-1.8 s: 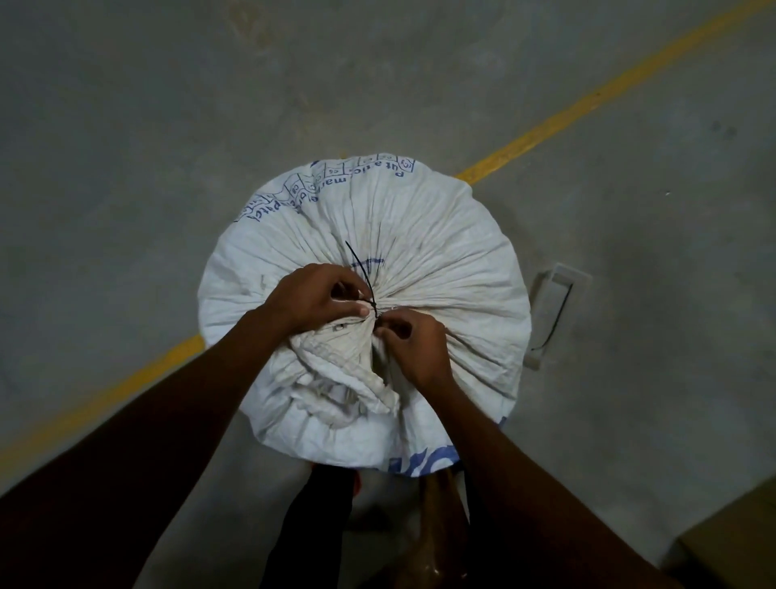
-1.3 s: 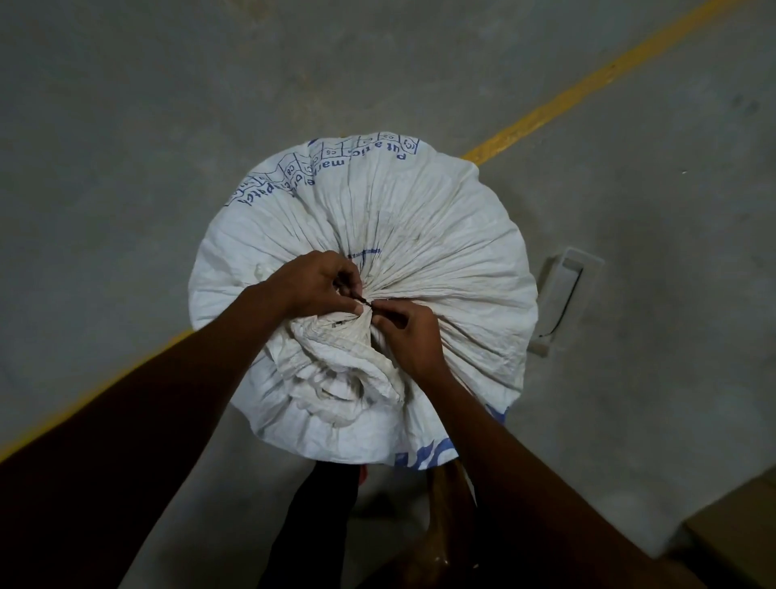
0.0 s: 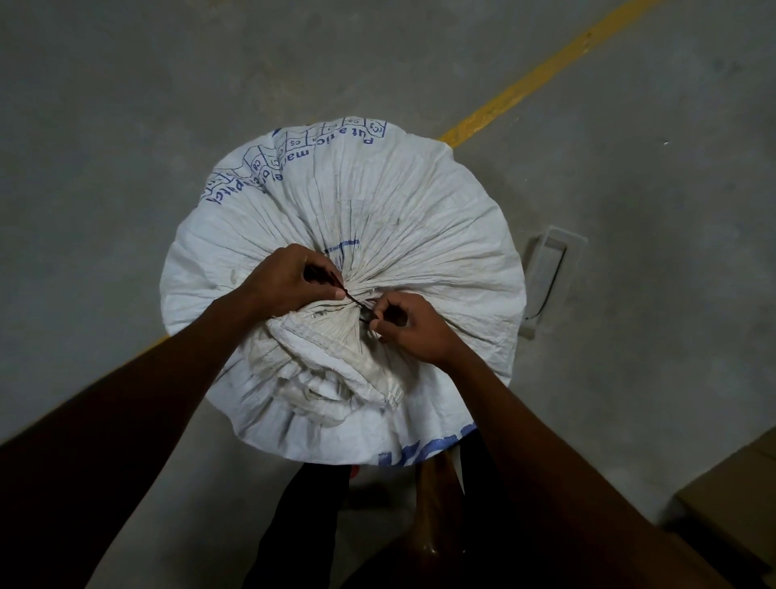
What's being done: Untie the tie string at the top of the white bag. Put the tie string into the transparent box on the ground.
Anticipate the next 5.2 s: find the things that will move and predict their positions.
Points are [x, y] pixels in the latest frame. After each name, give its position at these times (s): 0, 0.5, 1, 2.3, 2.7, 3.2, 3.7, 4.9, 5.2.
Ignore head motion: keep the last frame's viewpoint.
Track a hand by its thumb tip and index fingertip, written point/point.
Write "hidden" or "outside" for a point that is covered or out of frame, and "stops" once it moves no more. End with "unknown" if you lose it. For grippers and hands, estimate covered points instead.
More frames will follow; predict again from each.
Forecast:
black tie string: [359, 304] [373, 303] [394, 331] [529, 290] [577, 288] [566, 288] [535, 287] [546, 295] [546, 295]
left hand: [344, 299]/[342, 289] [355, 299]/[357, 291] [360, 292]/[361, 285] [511, 291]/[509, 279] [564, 255]/[567, 255] [575, 273]/[571, 260] [537, 274]/[532, 271] [647, 125]/[665, 64] [476, 142]/[451, 64]
right hand: [372, 324]/[381, 324] [394, 323]/[397, 322] [422, 337]/[424, 338] [557, 303]/[550, 305] [615, 324]/[608, 324] [595, 293]/[597, 287] [553, 282]/[558, 277] [698, 165]/[737, 99] [548, 173]/[572, 71]

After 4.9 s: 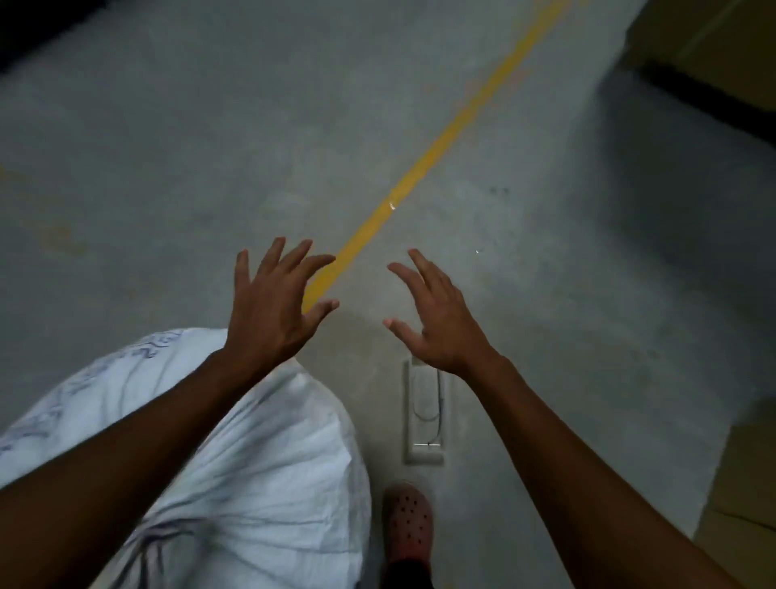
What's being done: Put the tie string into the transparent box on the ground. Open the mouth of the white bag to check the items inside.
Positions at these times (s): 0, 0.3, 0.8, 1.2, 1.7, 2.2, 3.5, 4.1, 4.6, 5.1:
white woven sack: [218, 474] [218, 474] outside outside outside outside [87, 575] outside [91, 579] outside
left hand: [336, 302]/[329, 259] [106, 400]/[94, 336] outside outside outside outside outside outside [135, 574]/[127, 548] outside
right hand: [388, 319]/[394, 266] [193, 398]/[191, 315] outside/[33, 553] outside [131, 501]/[131, 503] [70, 534]/[85, 517] [176, 525]/[172, 522] [196, 497]/[193, 499] [219, 488]/[209, 491] [194, 557]/[207, 538]

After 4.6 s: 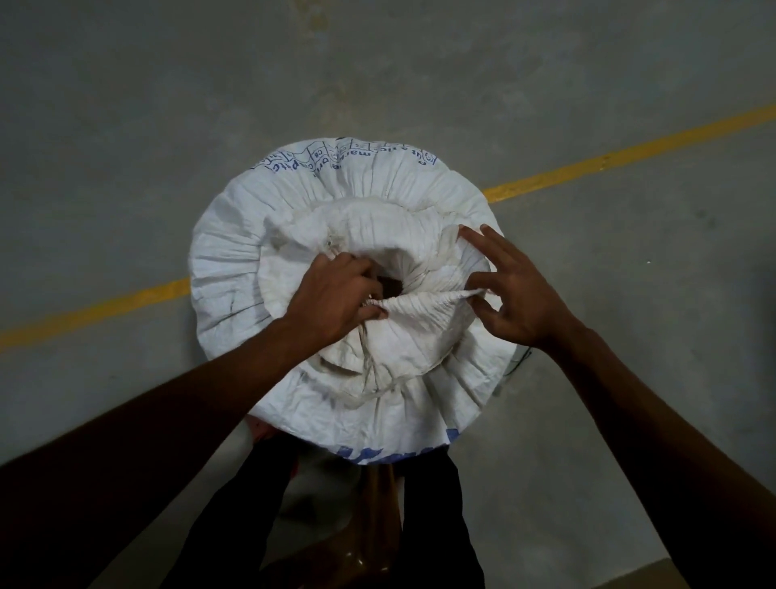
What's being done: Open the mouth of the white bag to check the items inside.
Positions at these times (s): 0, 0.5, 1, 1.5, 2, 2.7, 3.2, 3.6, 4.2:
white woven sack: [358, 299] [353, 299] [343, 300] [343, 301] [343, 301] [340, 301] [339, 299] [338, 297] [337, 289]
left hand: [386, 316]/[377, 296] [389, 330]/[375, 326] [371, 359]/[361, 336] [359, 370]/[350, 355] [355, 360]/[345, 366] [352, 386]/[335, 392] [349, 362]/[347, 316] [349, 332]/[346, 311] [337, 267]/[298, 172]
right hand: [476, 301]/[471, 298] [454, 334]/[459, 328] [428, 346]/[412, 317] [427, 367]/[402, 333] [400, 376]/[375, 343] [396, 412]/[397, 370] [401, 378]/[396, 334] [386, 329]/[372, 294] [412, 281]/[410, 226]

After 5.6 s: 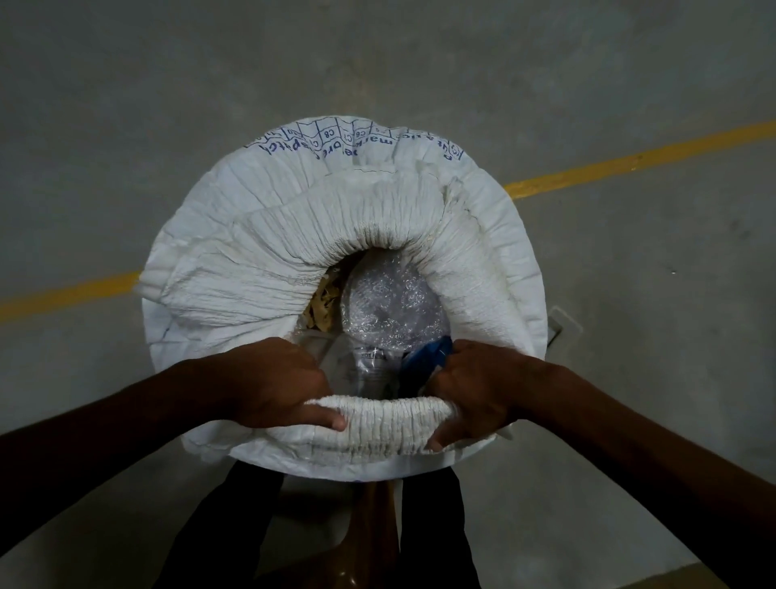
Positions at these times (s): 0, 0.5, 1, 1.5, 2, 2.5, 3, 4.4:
left hand: [346, 422]/[294, 407] [354, 313]/[349, 284] [331, 264]/[332, 192] [332, 251]/[331, 191] [316, 217]/[314, 157] [338, 368]/[342, 331] [339, 403]/[356, 386] [292, 237]/[322, 189]
right hand: [424, 445]/[417, 398] [400, 328]/[412, 319] [455, 255]/[426, 222] [436, 245]/[444, 195] [434, 241]/[444, 176] [402, 365]/[404, 309] [413, 427]/[407, 386] [478, 258]/[428, 206]

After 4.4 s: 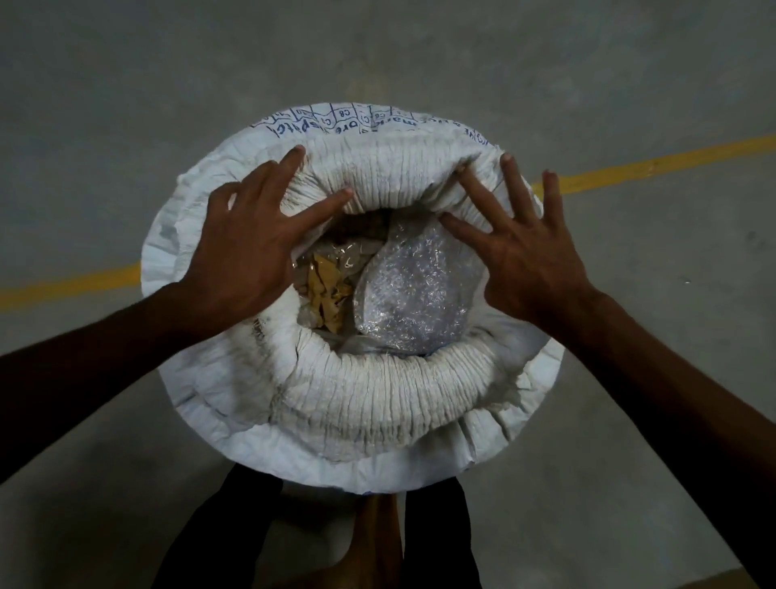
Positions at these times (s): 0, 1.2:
left hand: [306, 235]/[340, 184] [362, 393]/[365, 362]
right hand: [503, 263]/[451, 206] [427, 400]/[432, 366]

